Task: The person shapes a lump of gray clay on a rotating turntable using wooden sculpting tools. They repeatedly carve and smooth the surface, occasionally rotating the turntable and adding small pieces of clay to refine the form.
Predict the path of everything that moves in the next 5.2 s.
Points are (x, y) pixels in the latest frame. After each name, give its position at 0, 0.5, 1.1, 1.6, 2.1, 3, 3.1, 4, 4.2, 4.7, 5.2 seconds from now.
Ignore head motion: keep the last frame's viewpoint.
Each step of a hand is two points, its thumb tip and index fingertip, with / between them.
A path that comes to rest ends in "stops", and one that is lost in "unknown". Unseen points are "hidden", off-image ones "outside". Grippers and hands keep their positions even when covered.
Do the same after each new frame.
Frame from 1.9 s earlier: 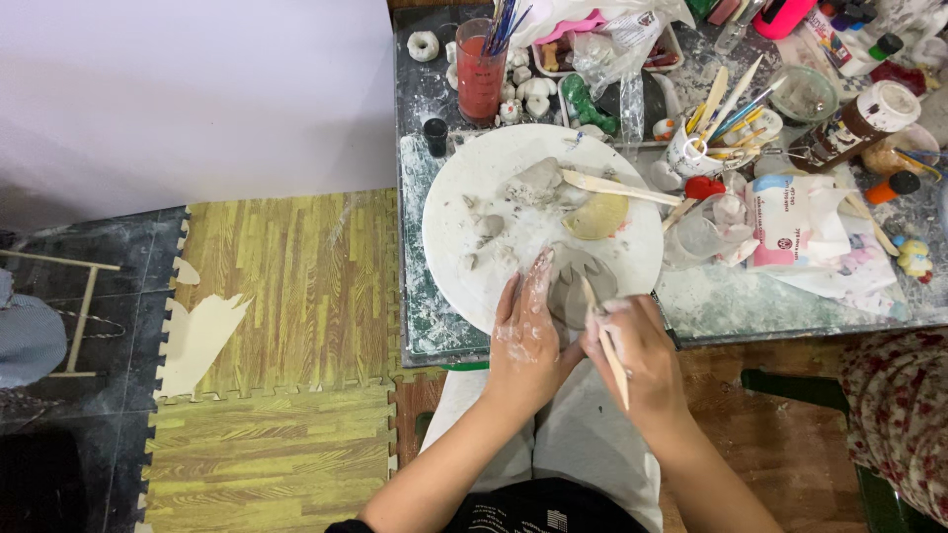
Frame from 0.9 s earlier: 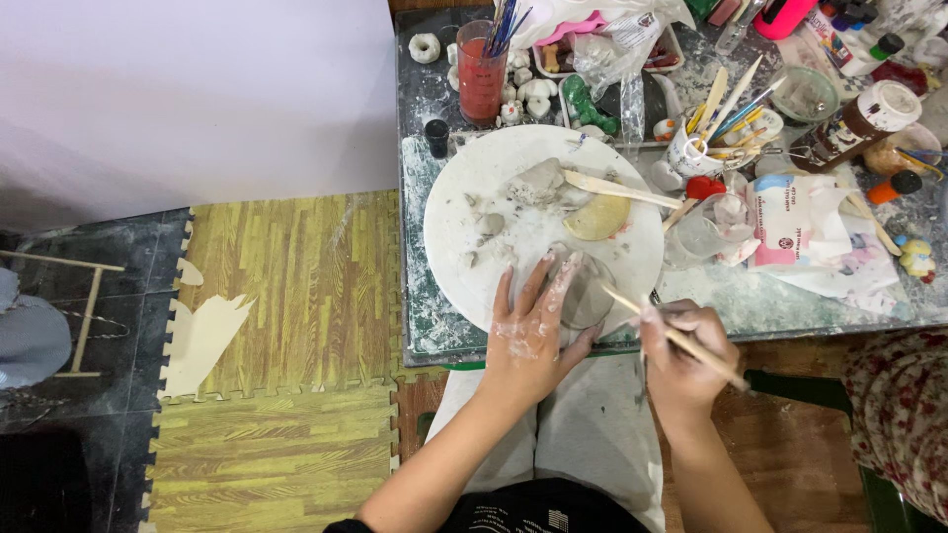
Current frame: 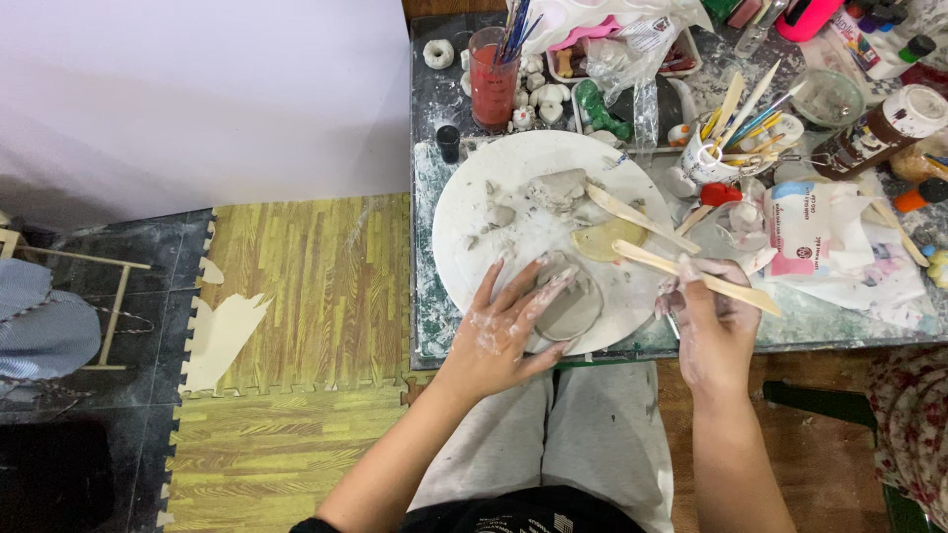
wooden sculpting tool: (696, 277) (632, 325) (626, 351) (677, 337) (618, 340) (677, 344) (668, 342) (626, 338) (685, 322) (660, 339) (644, 341)
left hand: (567, 347)/(564, 278) (573, 340)/(536, 257) (576, 342)/(535, 259) (572, 341)/(560, 273) (576, 337)/(541, 263) (575, 337)/(534, 256) (573, 338)/(542, 261) (575, 336)/(545, 261) (573, 342)/(580, 277) (576, 341)/(551, 264) (594, 333)/(566, 259)
right hand: (690, 270)/(689, 266) (613, 316)/(627, 316) (611, 323)/(620, 326) (655, 335)/(661, 318) (609, 348)/(608, 326) (662, 333)/(664, 327) (658, 331)/(659, 327) (610, 323)/(614, 327) (662, 317)/(669, 308) (639, 329)/(647, 322) (623, 333)/(631, 323)

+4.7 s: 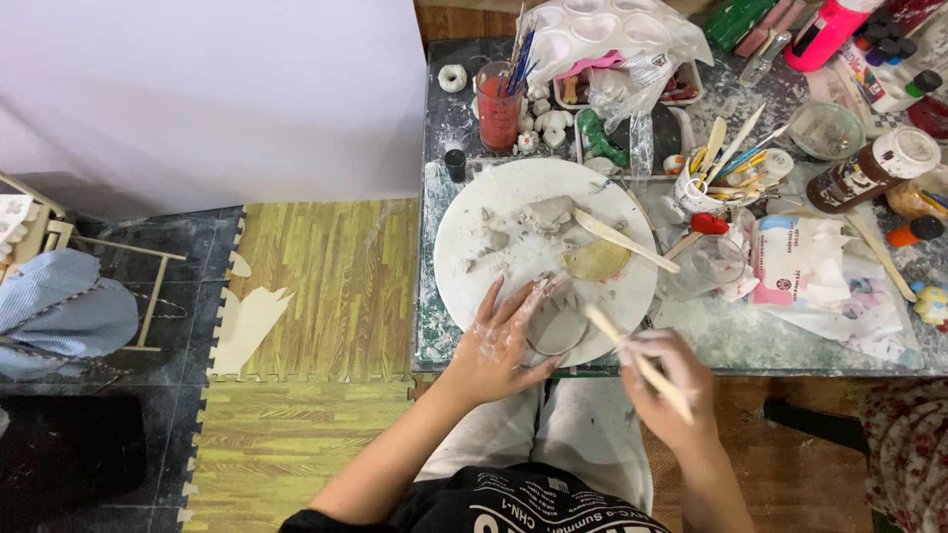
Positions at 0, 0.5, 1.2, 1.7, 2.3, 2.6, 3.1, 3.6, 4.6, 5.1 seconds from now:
wooden sculpting tool: (640, 363) (624, 364) (648, 320) (657, 344) (640, 348) (617, 345) (623, 361) (647, 360) (657, 308) (651, 318)
left hand: (560, 360)/(538, 290) (578, 353)/(552, 287) (579, 352)/(559, 286) (562, 292)/(567, 245) (567, 293)/(562, 246) (567, 290)/(557, 245) (569, 302)/(578, 252) (569, 306)/(580, 260) (511, 294)/(502, 249) (521, 336)/(513, 291)
right hand: (622, 351)/(629, 346) (606, 355)/(613, 347) (641, 305)/(643, 324) (642, 343)/(649, 326) (629, 343)/(636, 335) (605, 335)/(612, 326) (607, 343)/(619, 351) (632, 346)/(631, 358) (650, 297)/(648, 309) (641, 311)/(642, 321)

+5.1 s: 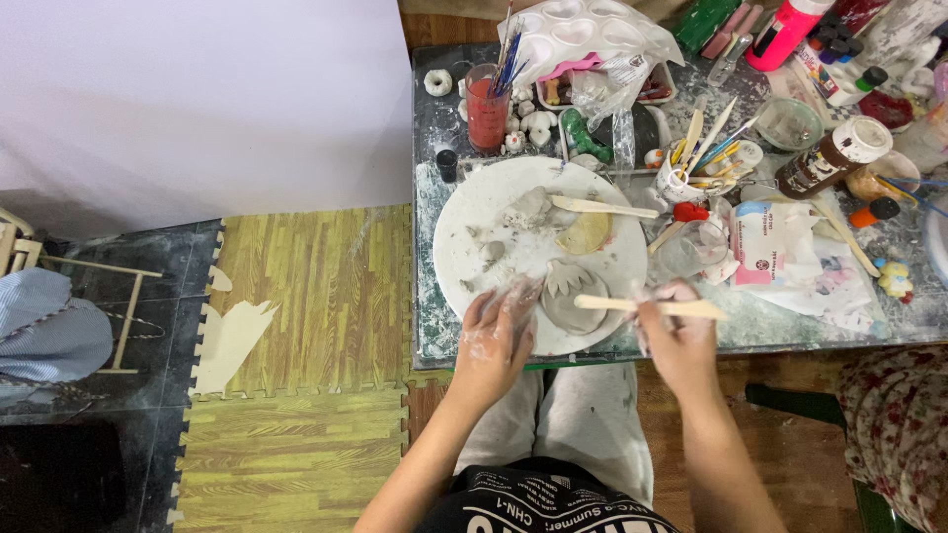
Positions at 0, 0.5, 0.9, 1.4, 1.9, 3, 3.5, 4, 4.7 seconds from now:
wooden sculpting tool: (650, 306) (670, 327) (638, 313) (643, 300) (640, 272) (651, 307) (647, 316) (640, 333) (681, 324)
carved gray clay disc: (573, 296) (573, 296) (573, 296) (573, 296) (573, 315) (596, 299) (595, 300) (588, 304) (570, 310)
left hand: (528, 328)/(521, 284) (546, 331)/(537, 287) (527, 335)/(503, 274) (532, 347)/(498, 265) (580, 353)/(538, 264) (603, 338)/(606, 245) (601, 340)/(607, 244) (593, 343)/(607, 247) (562, 347)/(578, 277)
right hand: (641, 300)/(642, 309) (660, 313)/(661, 320) (629, 311)/(634, 311) (635, 297)/(632, 300) (626, 271)/(628, 277) (635, 304)/(643, 311) (629, 305)/(642, 313) (617, 318)/(628, 315) (672, 306)/(676, 321)

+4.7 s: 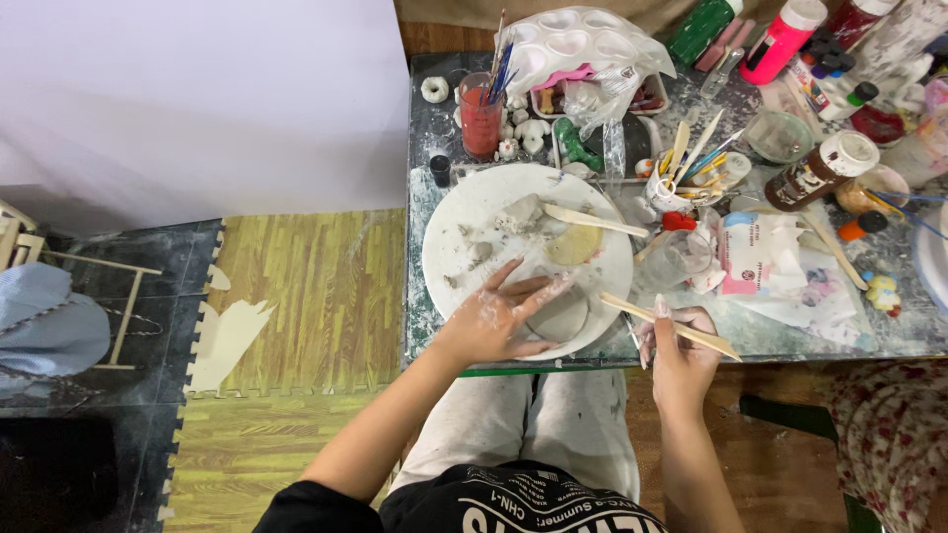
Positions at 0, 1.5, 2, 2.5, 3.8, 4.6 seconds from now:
wooden sculpting tool: (670, 326) (584, 348) (593, 345) (584, 349) (661, 322) (609, 330)
left hand: (552, 348)/(566, 278) (543, 345)/(543, 260) (543, 347)/(544, 265) (548, 348)/(548, 264) (539, 300)/(550, 248) (552, 281)/(561, 236)
right hand: (661, 308)/(666, 323) (577, 345)/(583, 340) (578, 339)/(587, 329) (572, 343)/(580, 335) (640, 314)/(645, 304) (597, 325)/(602, 317)

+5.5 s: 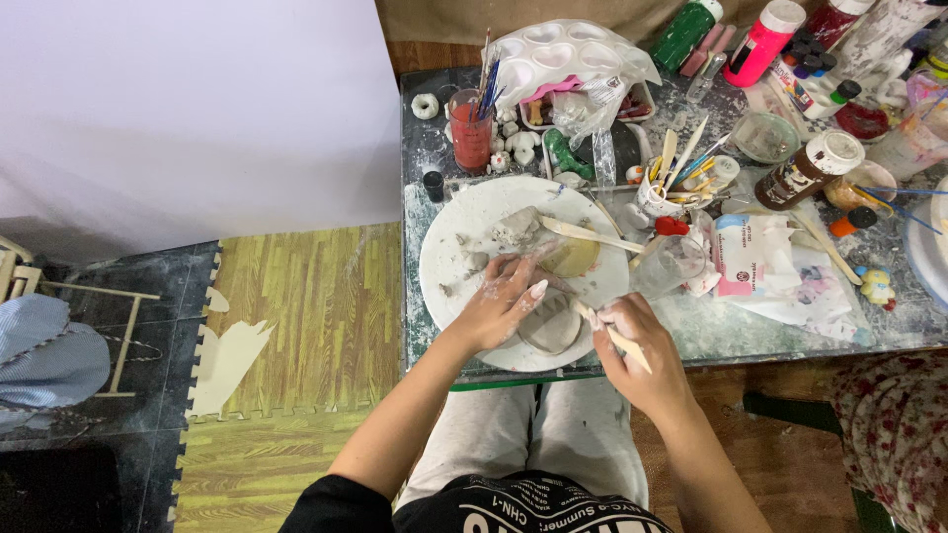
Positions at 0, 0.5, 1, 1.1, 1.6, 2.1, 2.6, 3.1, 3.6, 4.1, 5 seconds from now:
wooden sculpting tool: (613, 336) (604, 331) (608, 342) (618, 342) (610, 350) (652, 342) (609, 306) (610, 288) (609, 287) (606, 289) (621, 335)
left hand: (543, 292)/(543, 246) (541, 291)/(542, 249) (540, 290)/(545, 252) (545, 292)/(542, 252) (544, 292)/(558, 261) (537, 292)/(556, 265) (551, 358)/(506, 279) (549, 357)/(504, 287) stops
right hand: (595, 327)/(603, 317) (590, 326)/(596, 316) (592, 332)/(605, 327) (596, 330)/(615, 339) (591, 337)/(610, 351) (633, 323)/(628, 332) (594, 311)/(585, 310) (593, 298)/(588, 288) (594, 300)/(590, 288) (592, 301)/(589, 290) (593, 318)/(603, 333)

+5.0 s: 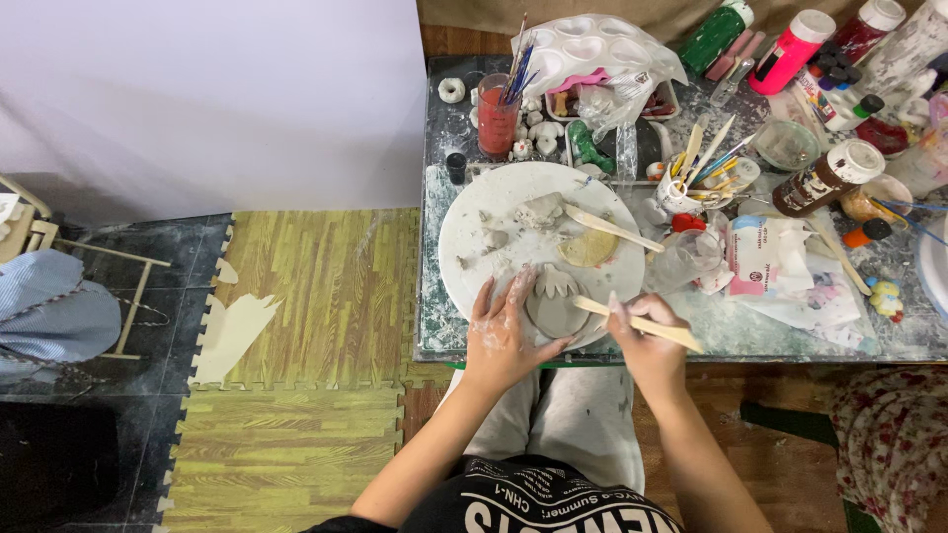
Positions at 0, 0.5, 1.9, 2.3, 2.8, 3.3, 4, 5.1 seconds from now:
wooden sculpting tool: (638, 323) (625, 330) (615, 339) (608, 349) (638, 297) (603, 258) (602, 250) (613, 280)
right hand: (611, 304)/(620, 320) (602, 304)/(620, 324) (593, 313)/(612, 326) (585, 326)/(596, 326) (615, 292)/(620, 296) (584, 264)/(585, 265) (580, 255)/(579, 258) (590, 294)/(593, 288)

